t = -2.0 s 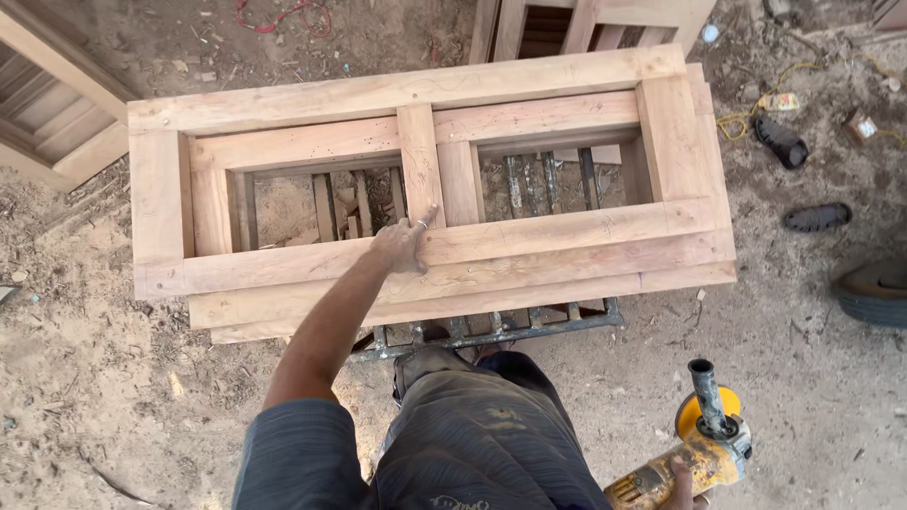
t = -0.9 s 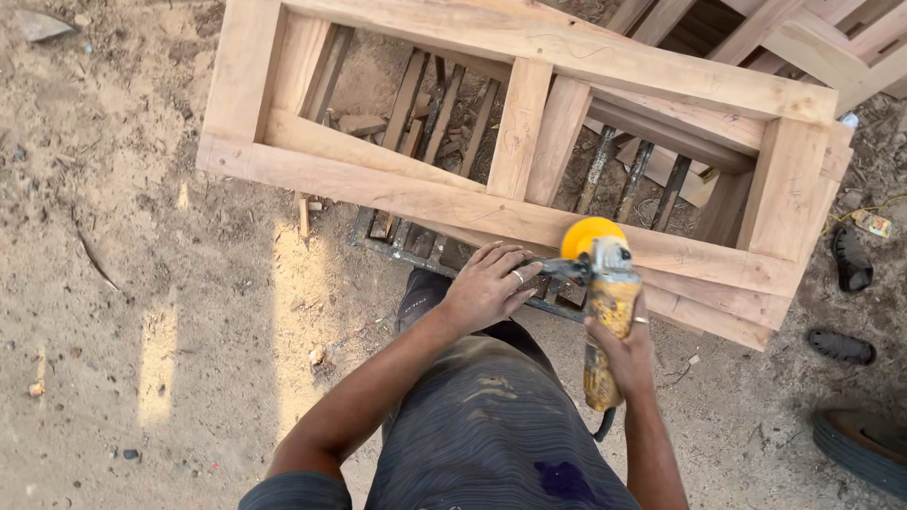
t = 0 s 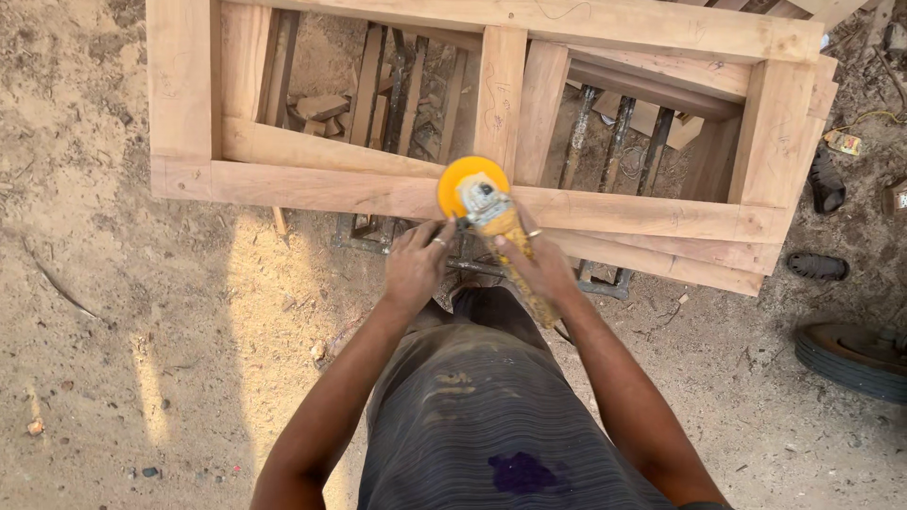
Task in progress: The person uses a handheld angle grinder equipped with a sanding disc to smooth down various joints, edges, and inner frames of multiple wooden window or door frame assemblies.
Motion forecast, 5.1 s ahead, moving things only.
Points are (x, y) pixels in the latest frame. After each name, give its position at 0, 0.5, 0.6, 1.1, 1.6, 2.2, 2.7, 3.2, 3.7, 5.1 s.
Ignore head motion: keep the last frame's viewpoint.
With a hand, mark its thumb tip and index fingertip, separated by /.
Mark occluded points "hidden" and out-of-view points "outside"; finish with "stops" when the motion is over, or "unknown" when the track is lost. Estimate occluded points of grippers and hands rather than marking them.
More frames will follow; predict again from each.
yellow angle grinder with sanding disc: (500, 229) (585, 259) (603, 265) (533, 202) (531, 67) (429, 44) (542, 64) (523, 87) (514, 102) (516, 188)
left hand: (448, 245)/(451, 220) (524, 269)/(541, 238) (538, 276)/(557, 242) (472, 233)/(486, 198) (464, 72)/(489, 43) (365, 62)/(381, 33) (473, 67)/(504, 36) (451, 95)/(480, 63) (448, 115)/(471, 86) (452, 204)/(469, 173)
right hand: (501, 242)/(522, 205) (588, 267)/(608, 234) (602, 267)/(623, 235) (536, 206)/(549, 176) (530, 51)/(556, 39) (426, 32)/(453, 22) (545, 51)/(569, 43) (522, 72)/(548, 60) (517, 93)/(540, 84) (519, 187)/(537, 162)

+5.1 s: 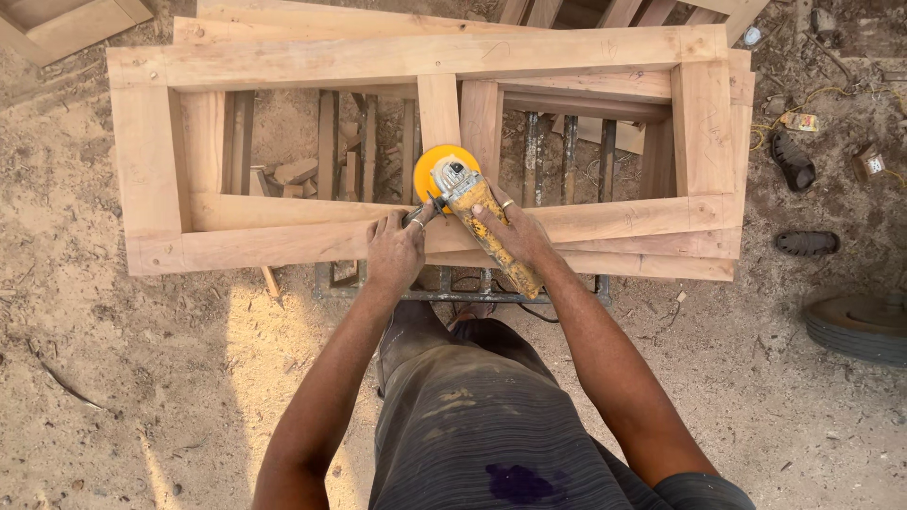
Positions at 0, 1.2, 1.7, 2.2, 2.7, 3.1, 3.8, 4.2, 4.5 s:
yellow angle grinder with sanding disc: (478, 211) (537, 269) (455, 260) (554, 284) (478, 177) (430, 106) (217, 138) (218, 198) (221, 233)
left hand: (420, 235)/(431, 203) (466, 279)/(495, 255) (395, 284)/(408, 260) (484, 302)/(513, 272) (412, 197)/(432, 164) (375, 120)/(391, 87) (180, 182)/(181, 155) (193, 250)/(183, 224) (207, 291)/(193, 266)
right hand: (478, 210)/(496, 184) (541, 275)/(559, 244) (460, 269)/(475, 234) (559, 288)/(573, 261) (482, 176)/(505, 160) (417, 89)/(430, 75) (192, 128)/(219, 103) (196, 196)/(213, 163) (201, 234)/(212, 200)

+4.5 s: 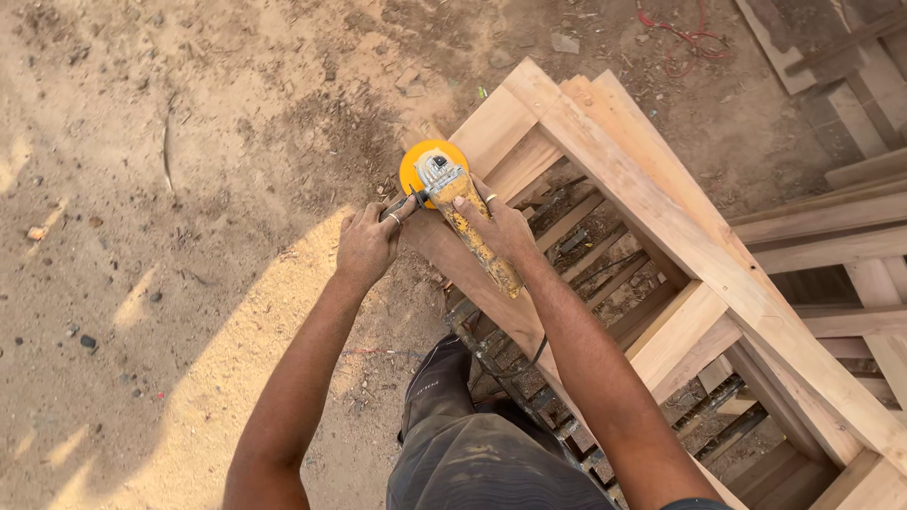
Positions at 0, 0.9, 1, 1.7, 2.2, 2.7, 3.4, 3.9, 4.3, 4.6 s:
yellow angle grinder with sanding disc: (459, 207) (571, 369) (591, 394) (457, 321) (427, 312) (429, 321) (415, 341) (469, 339) (457, 354) (450, 382)
left hand: (399, 227)/(413, 203) (504, 355)/(527, 339) (519, 372)/(549, 360) (384, 335)/(403, 313) (350, 285)/(388, 268) (420, 268)/(448, 279) (433, 288)/(449, 319) (490, 297)/(501, 317) (480, 313)/(488, 336) (475, 338)/(481, 365)
right hand: (458, 203)/(477, 176) (576, 375)/(584, 359) (594, 397)/(595, 389) (457, 325)/(484, 310) (438, 317)/(461, 315) (430, 325)/(453, 325) (417, 346)/(425, 357) (475, 345)/(476, 350) (458, 362)/(456, 364) (454, 390)/(449, 392)

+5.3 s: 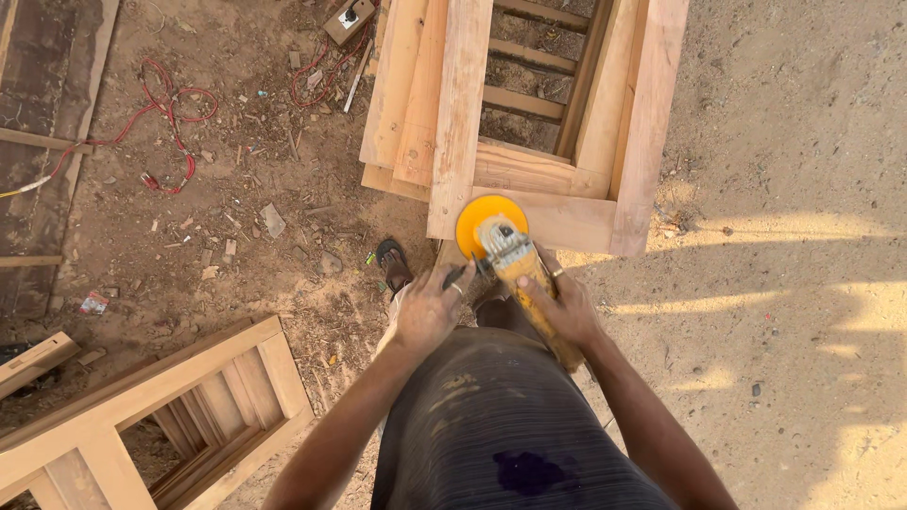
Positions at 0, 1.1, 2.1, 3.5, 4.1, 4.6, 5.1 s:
yellow angle grinder with sanding disc: (523, 273) (605, 275) (479, 286) (440, 137) (434, 211) (436, 254) (517, 313)
left hand: (455, 296)/(475, 263) (536, 286)/(553, 251) (422, 306)/(434, 279) (383, 157)/(396, 127) (378, 238)/(389, 206) (379, 282)/(389, 252) (459, 327)/(478, 303)
right hand: (522, 280)/(539, 242) (606, 273)/(621, 241) (483, 293)/(498, 259) (440, 131)/(458, 107) (433, 215)/(450, 185) (434, 259)/(451, 225) (519, 316)/(534, 286)

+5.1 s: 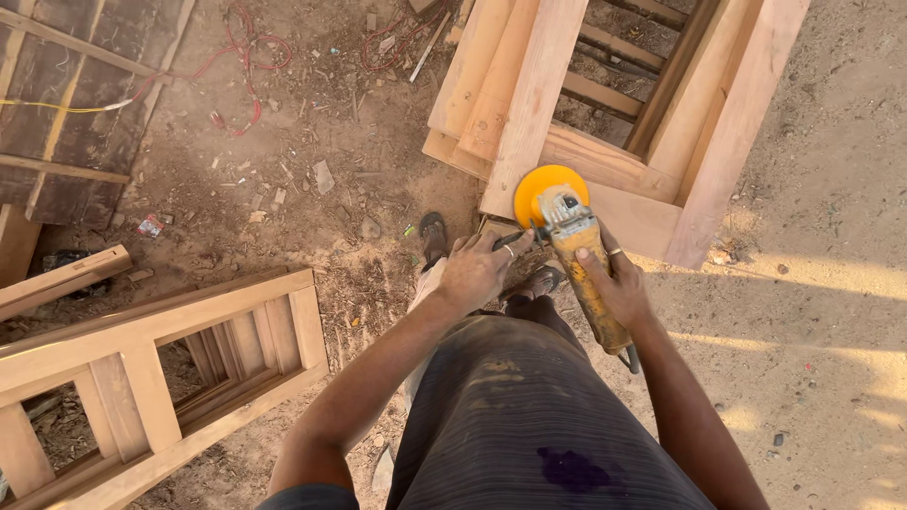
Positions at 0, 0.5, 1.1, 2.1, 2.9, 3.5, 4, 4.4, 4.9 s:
yellow angle grinder with sanding disc: (578, 248) (663, 273) (543, 223) (484, 205) (636, 220) (701, 256) (713, 213) (545, 159) (478, 63)
left hand: (506, 264)/(531, 234) (573, 264)/(621, 244) (478, 243)/(500, 206) (416, 234)/(431, 202) (553, 241)/(581, 204) (610, 257)/(652, 231) (629, 208)/(670, 179) (473, 183)/(492, 148) (412, 104)/(423, 59)
right hand: (581, 251)/(599, 219) (671, 279)/(692, 255) (548, 223)/(566, 195) (486, 210)/(504, 181) (641, 221)/(657, 192) (711, 257)/(718, 232) (723, 214)/(726, 191) (548, 158)/(566, 127) (481, 60)/(501, 31)

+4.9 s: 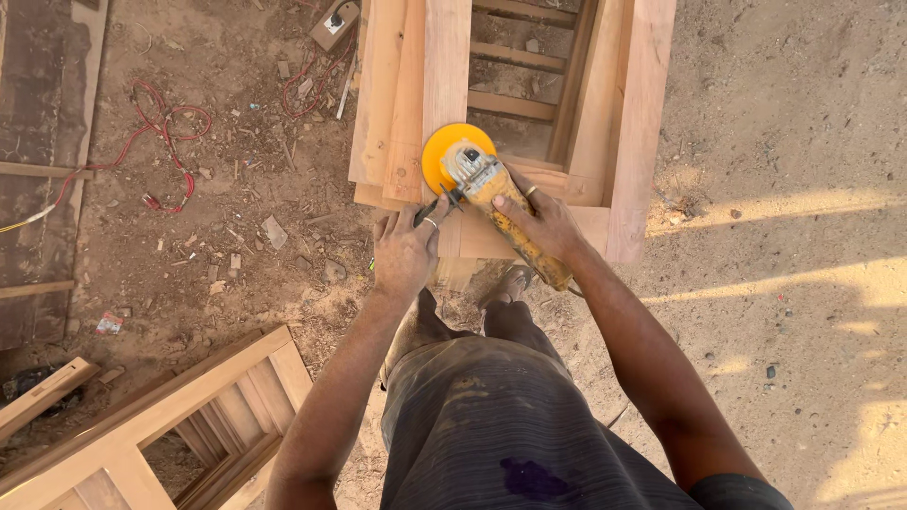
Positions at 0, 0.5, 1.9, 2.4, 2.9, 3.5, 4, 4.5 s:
yellow angle grinder with sanding disc: (495, 197) (512, 112) (500, 49) (488, 153) (481, 254) (569, 291) (715, 364) (719, 340)
left hand: (435, 231)/(446, 196) (447, 138)/(460, 105) (435, 92)/(446, 54) (433, 189)/(434, 158) (432, 292)/(432, 261) (508, 312)/(520, 284) (643, 366)/(668, 340) (644, 352)/(660, 316)
right hand: (498, 199)/(513, 164) (512, 103)/(532, 86) (500, 36)/(512, 13) (485, 150)/(494, 118) (481, 264)/(491, 225) (577, 297)/(586, 261) (724, 373)/(738, 338) (723, 347)/(743, 311)

